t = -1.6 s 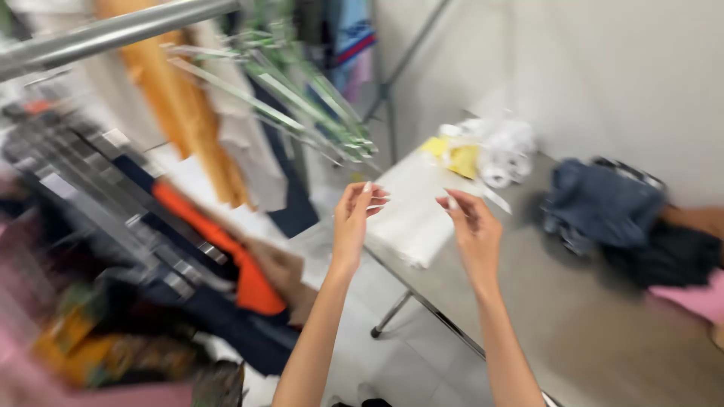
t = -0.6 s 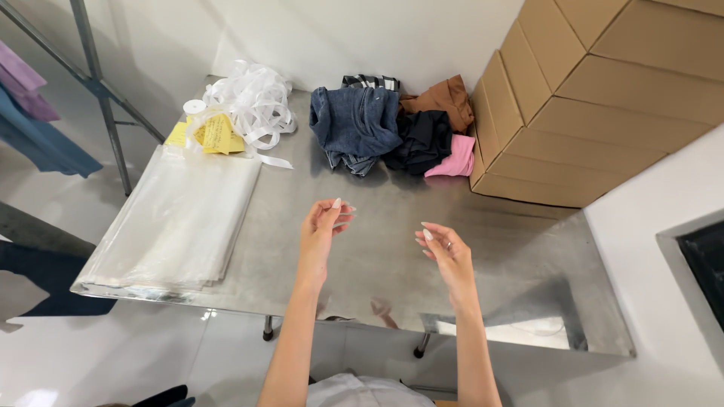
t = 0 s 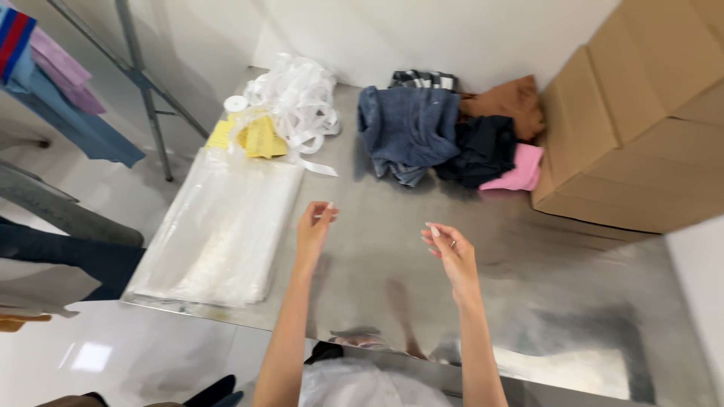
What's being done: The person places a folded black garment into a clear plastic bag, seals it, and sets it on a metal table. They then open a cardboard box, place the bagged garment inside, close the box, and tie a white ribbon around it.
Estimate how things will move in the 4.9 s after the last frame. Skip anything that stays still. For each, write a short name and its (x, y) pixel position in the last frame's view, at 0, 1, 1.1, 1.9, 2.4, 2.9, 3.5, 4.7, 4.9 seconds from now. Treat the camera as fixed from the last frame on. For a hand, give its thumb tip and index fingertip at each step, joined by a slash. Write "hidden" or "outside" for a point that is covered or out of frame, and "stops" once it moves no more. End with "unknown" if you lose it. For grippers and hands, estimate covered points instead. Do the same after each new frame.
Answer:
clear plastic zip bag: (226, 226) (247, 224) (270, 229) (332, 245) (327, 227) (321, 226) (169, 190) (371, 233) (374, 242)
left hand: (331, 205)/(332, 208) (290, 197)/(280, 201) (316, 196)/(310, 200) (270, 221)/(252, 218) (242, 190)/(284, 195) (241, 204)/(255, 209) (45, 186)/(48, 161) (434, 244)/(434, 243) (443, 267)/(436, 263)
right hand: (434, 230)/(429, 225) (343, 208)/(340, 206) (315, 210)/(321, 202) (383, 227)/(384, 218) (396, 230)/(400, 224) (396, 224)/(395, 220) (278, 145)/(271, 151) (438, 241)/(443, 226) (450, 237)/(446, 223)

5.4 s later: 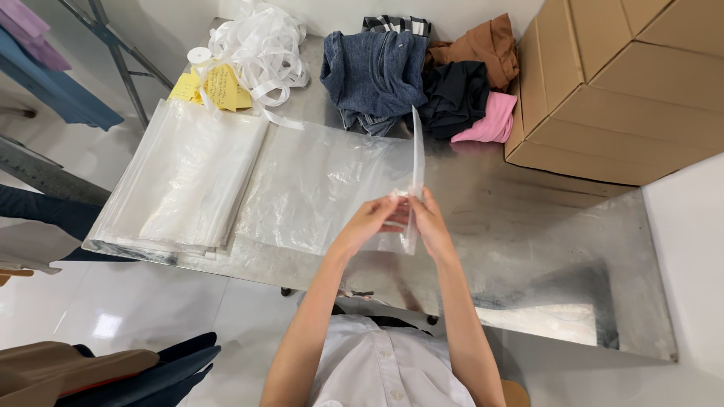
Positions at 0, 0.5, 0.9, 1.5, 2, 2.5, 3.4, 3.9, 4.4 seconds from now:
clear plastic zip bag: (330, 190) (328, 188) (330, 190) (338, 193) (331, 209) (335, 213) (332, 206) (323, 194) (316, 182)
left hand: (401, 197)/(412, 206) (387, 200)/(386, 193) (391, 193)/(389, 204) (282, 190)/(292, 202) (392, 190)/(412, 209) (426, 199)/(424, 215) (417, 197)/(412, 202) (346, 150)/(348, 158) (363, 144)/(362, 158)
right hand: (407, 191)/(412, 182) (419, 183)/(467, 178) (397, 190)/(392, 201) (454, 189)/(454, 191) (426, 184)/(421, 183) (415, 203)/(411, 198) (409, 189)/(408, 184) (422, 159)/(433, 154) (415, 78)/(434, 121)

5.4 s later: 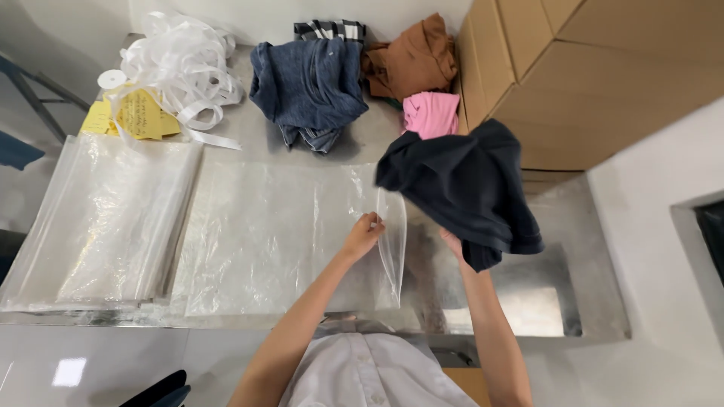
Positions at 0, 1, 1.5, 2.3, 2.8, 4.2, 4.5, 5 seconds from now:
clear plastic zip bag: (288, 237) (293, 196) (278, 174) (334, 178) (319, 239) (285, 235) (291, 225) (271, 232)
folded black garment: (466, 187) (341, 216) (313, 196) (388, 192) (360, 230) (228, 204) (236, 192) (233, 192)
left hand: (384, 224)/(383, 225) (382, 230)/(382, 224) (253, 251)/(245, 245) (246, 232)/(267, 226) (185, 233)/(191, 230) (218, 257)/(224, 261) (230, 229)/(225, 242) (216, 252)/(215, 256)
right hand: (450, 199)/(442, 199) (374, 210)/(367, 218) (333, 200)/(316, 213) (391, 197)/(378, 203) (384, 216)/(386, 222) (419, 209)/(423, 206) (389, 190)/(391, 190) (386, 239)/(387, 245)

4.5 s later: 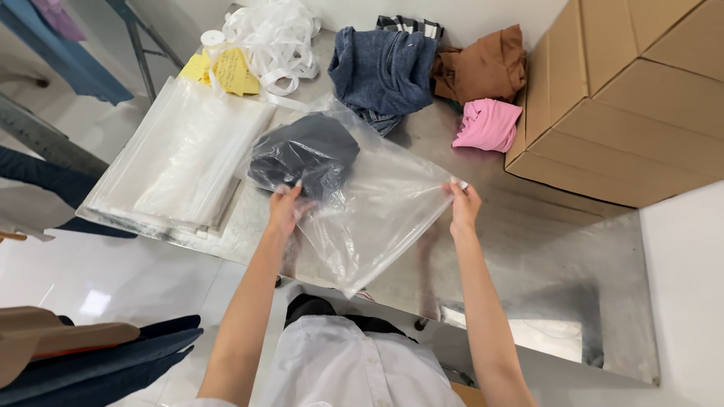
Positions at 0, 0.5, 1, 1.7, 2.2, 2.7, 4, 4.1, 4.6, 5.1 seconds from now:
clear plastic zip bag: (351, 192) (336, 191) (327, 199) (313, 225) (309, 228) (325, 233) (330, 234) (329, 233) (327, 228) (335, 230)
folded black garment: (305, 155) (306, 153) (316, 161) (314, 191) (311, 193) (318, 202) (328, 194) (324, 194) (324, 189) (331, 196)
left hand: (297, 184)/(290, 194) (288, 196)/(284, 201) (334, 255)/(339, 256) (379, 311)/(380, 331) (346, 294)/(346, 306) (241, 299)/(244, 314) (254, 237)/(256, 242) (253, 231)/(255, 238) (254, 199)/(255, 200) (263, 241)/(262, 242)
right hand: (449, 180)/(450, 181) (437, 224)/(437, 230) (410, 269)/(413, 276) (380, 311)/(380, 330) (389, 306)/(395, 321) (436, 308)/(444, 327) (409, 228)/(403, 232) (402, 221)/(403, 224) (402, 197)/(401, 198) (402, 249)/(402, 246)

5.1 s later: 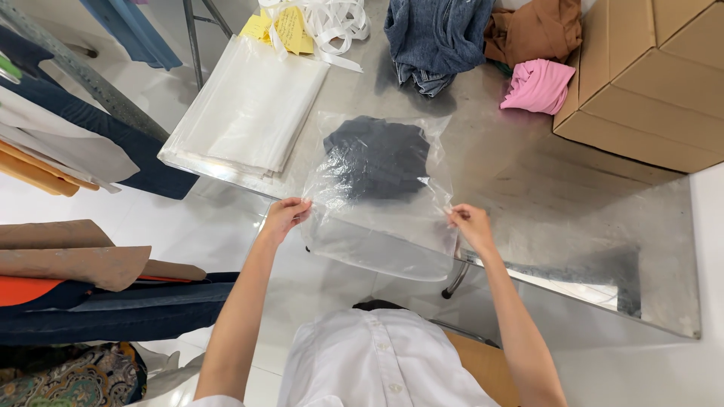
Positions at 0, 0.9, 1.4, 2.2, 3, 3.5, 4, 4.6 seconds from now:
clear plastic zip bag: (380, 192) (381, 198) (383, 187) (379, 188) (380, 191) (401, 112) (396, 118) (388, 148)
folded black garment: (378, 158) (381, 166) (381, 168) (381, 168) (383, 158) (395, 112) (394, 112) (385, 142)
left hand: (310, 201)/(309, 203) (309, 210)/(307, 210) (315, 195)/(314, 202) (310, 188)/(308, 193) (317, 173)/(317, 178) (336, 58)/(337, 63) (333, 119)/(334, 119) (327, 152)/(323, 162)
right hand: (447, 213)/(446, 211) (458, 238)/(455, 245) (465, 204)/(442, 219) (448, 206)/(450, 210) (449, 196)/(448, 203) (489, 85)/(487, 90) (467, 158)/(468, 161) (455, 172)/(453, 183)

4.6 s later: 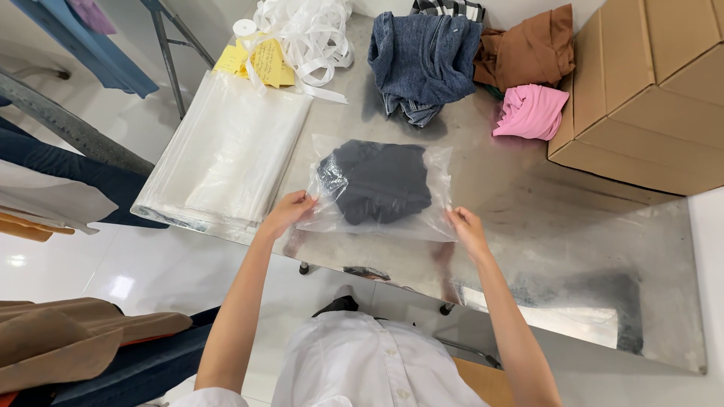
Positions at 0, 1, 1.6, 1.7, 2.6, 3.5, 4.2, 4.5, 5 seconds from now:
clear plastic zip bag: (379, 189) (377, 210) (377, 212) (376, 213) (377, 213) (377, 213) (380, 212) (380, 217) (379, 227)
folded black garment: (376, 182) (375, 207) (373, 207) (371, 207) (372, 208) (373, 207) (376, 208) (374, 215) (380, 226)
left hand: (315, 197)/(312, 207) (367, 188)/(350, 172) (369, 194)/(351, 175) (369, 195)/(351, 175) (365, 201)/(349, 182) (366, 199)/(352, 179) (327, 200)/(313, 207) (316, 209)/(314, 218) (349, 193)/(336, 178)
right hand: (449, 210)/(448, 221) (380, 195)/(392, 172) (380, 203)/(396, 177) (379, 203)/(395, 178) (374, 206)/(387, 181) (375, 207)/(390, 181) (431, 211)/(440, 219) (453, 220)/(450, 225) (423, 214)/(446, 198)

